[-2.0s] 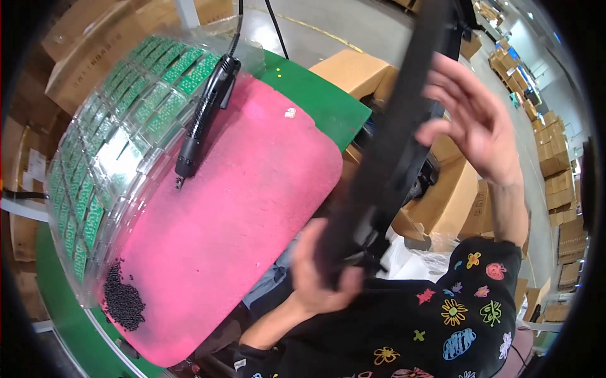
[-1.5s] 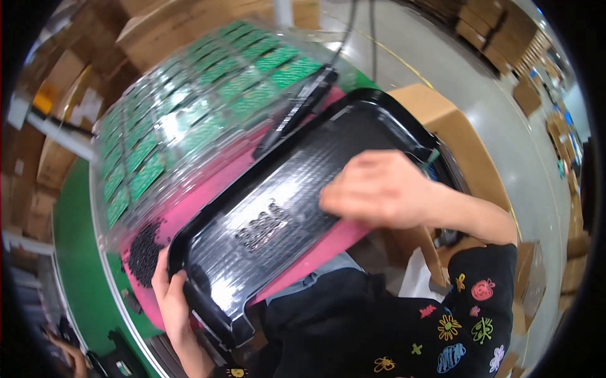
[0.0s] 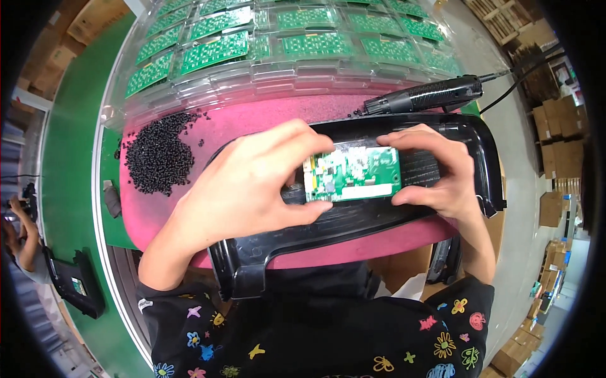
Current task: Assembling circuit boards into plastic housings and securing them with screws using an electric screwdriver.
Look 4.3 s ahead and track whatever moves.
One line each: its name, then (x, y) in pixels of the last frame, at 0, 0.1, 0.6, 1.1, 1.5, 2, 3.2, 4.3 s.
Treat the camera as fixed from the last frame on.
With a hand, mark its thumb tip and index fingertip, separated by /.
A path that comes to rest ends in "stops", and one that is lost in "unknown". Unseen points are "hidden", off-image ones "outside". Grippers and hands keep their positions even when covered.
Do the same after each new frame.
green circuit board: (352, 174) (347, 182) (340, 183) (336, 182) (330, 184) stops
black electric screwdriver: (423, 97) (423, 97) (423, 97) (423, 97) (427, 98) (418, 49) (471, 155) (452, 124)
left hand: (312, 199)/(328, 149) (311, 205)/(324, 158) (307, 208)/(316, 165) (310, 206)/(312, 160) (198, 135)/(192, 125) (220, 114)/(221, 103) (294, 152)/(294, 138) (297, 209)/(291, 188)
right hand: (390, 198)/(394, 143) (385, 203)/(387, 152) (379, 197)/(376, 157) (379, 199)/(379, 146) (459, 95)/(460, 70) (408, 22)/(383, 11) (530, 157)/(499, 101) (414, 122)/(396, 88)

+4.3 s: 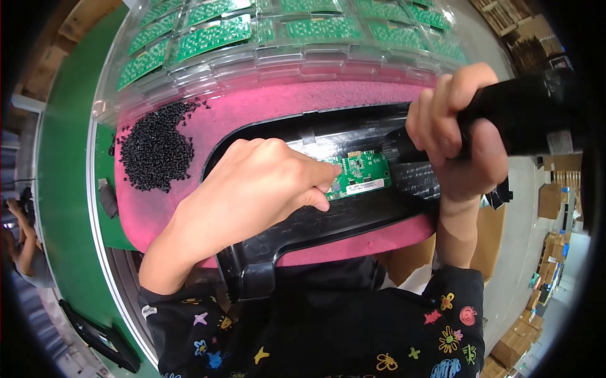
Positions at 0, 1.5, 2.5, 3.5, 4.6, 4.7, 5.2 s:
black electric screwdriver: (488, 123) (455, 133) (472, 164) (466, 172) (473, 187) (471, 184) (455, 170)
left hand: (327, 206)/(316, 185) (310, 108)/(280, 119) (325, 170)/(327, 156) (324, 184)/(323, 172) (336, 191)/(331, 174) (338, 195)/(332, 180) (323, 145)/(308, 149)
right hand: (480, 129)/(452, 89) (478, 148)/(420, 96) (570, 217)/(542, 150) (560, 242)/(539, 171) (549, 264)/(546, 199) (549, 259)/(542, 194) (476, 244)/(444, 160)

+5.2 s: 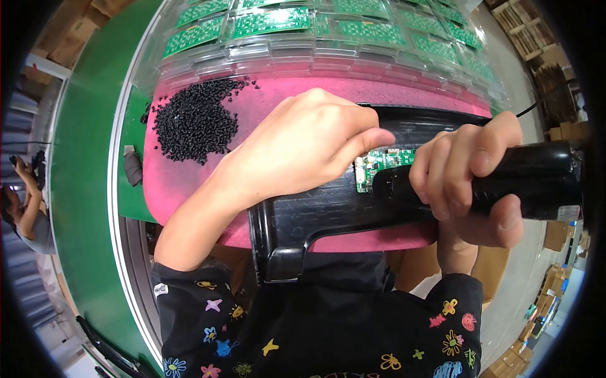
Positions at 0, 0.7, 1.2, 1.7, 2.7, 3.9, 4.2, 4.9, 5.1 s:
black plastic housing: (379, 180) (379, 180) (379, 180) (379, 180) (389, 197) hidden hidden (66, 276) (66, 276)
black electric screwdriver: (478, 184) (492, 191) (501, 197) (521, 182) (479, 100) (468, 102) stops
black plastic housing: hidden hidden hidden hidden hidden (440, 224) (448, 226) (489, 181) (434, 199)
left hand: (375, 135)/(360, 138) (358, 146)/(355, 129) (381, 188)/(376, 167) (385, 236)/(382, 130) (338, 156)/(333, 138) (26, 238)/(25, 238) (32, 207)/(30, 204) (73, 184)/(65, 148) (330, 181)/(343, 118)
right hand: (518, 211)/(490, 149) (436, 243)/(439, 162) (571, 249)/(562, 188) (545, 191)/(525, 149) (525, 120)/(501, 97) (445, 251)/(437, 250) (464, 261)/(458, 261) (496, 246)/(502, 240) (379, 262)/(388, 257)

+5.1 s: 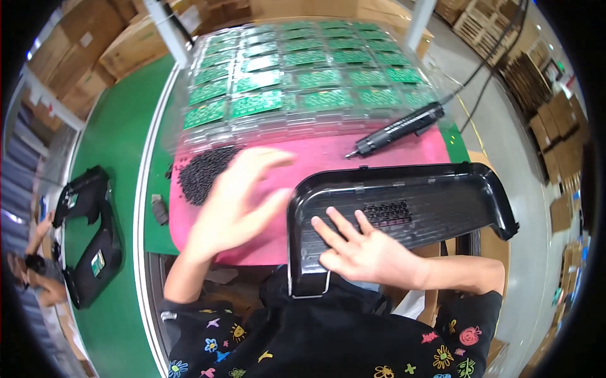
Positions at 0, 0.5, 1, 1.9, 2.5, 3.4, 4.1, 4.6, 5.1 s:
black electric screwdriver: (400, 129) (400, 129) (400, 129) (400, 129) (400, 129) (390, 115) (372, 134) (369, 141) (351, 142)
black plastic housing: (393, 213) (367, 209) (356, 214) (353, 227) stops
green circuit board: hidden (395, 74) (385, 45) (351, 222) (352, 220) (349, 211) stops
left hand: (281, 190)/(282, 158) (316, 172)/(307, 163) (306, 171)/(303, 149) (317, 225)/(325, 191) (312, 225)/(320, 191) (234, 167)/(238, 159) (296, 168)/(300, 159) (302, 170)/(309, 152) (303, 169)/(312, 154)
right hand: (340, 257)/(344, 250) (408, 73)/(396, 54) (385, 73)/(380, 30) (379, 222)/(374, 185) (377, 220)/(369, 185) (397, 95)/(404, 72) (422, 97)/(401, 84) (449, 142)/(454, 113) (419, 159)/(433, 122)

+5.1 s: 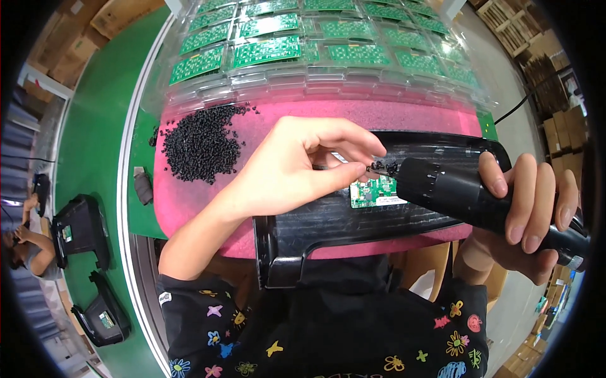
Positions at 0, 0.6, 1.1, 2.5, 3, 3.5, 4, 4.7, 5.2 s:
black electric screwdriver: (483, 205) (506, 167) (503, 127) (439, 118) (419, 105) (408, 92) (411, 102) (427, 137) (407, 152)
left hand: (360, 172)/(373, 148) (366, 163)/(375, 152) (364, 171)/(366, 160) (347, 167)/(346, 151) (326, 150)/(323, 142) (320, 147)/(317, 142) (330, 157)/(327, 145) (338, 141)/(318, 142) (324, 154)/(320, 148)
right hand: (540, 271)/(561, 219) (560, 207)/(559, 147) (509, 115)/(495, 94) (543, 144)/(526, 93) (433, 86)/(419, 60) (389, 79)/(386, 65) (444, 84)/(428, 59) (424, 138)/(421, 99) (356, 197)/(372, 135)

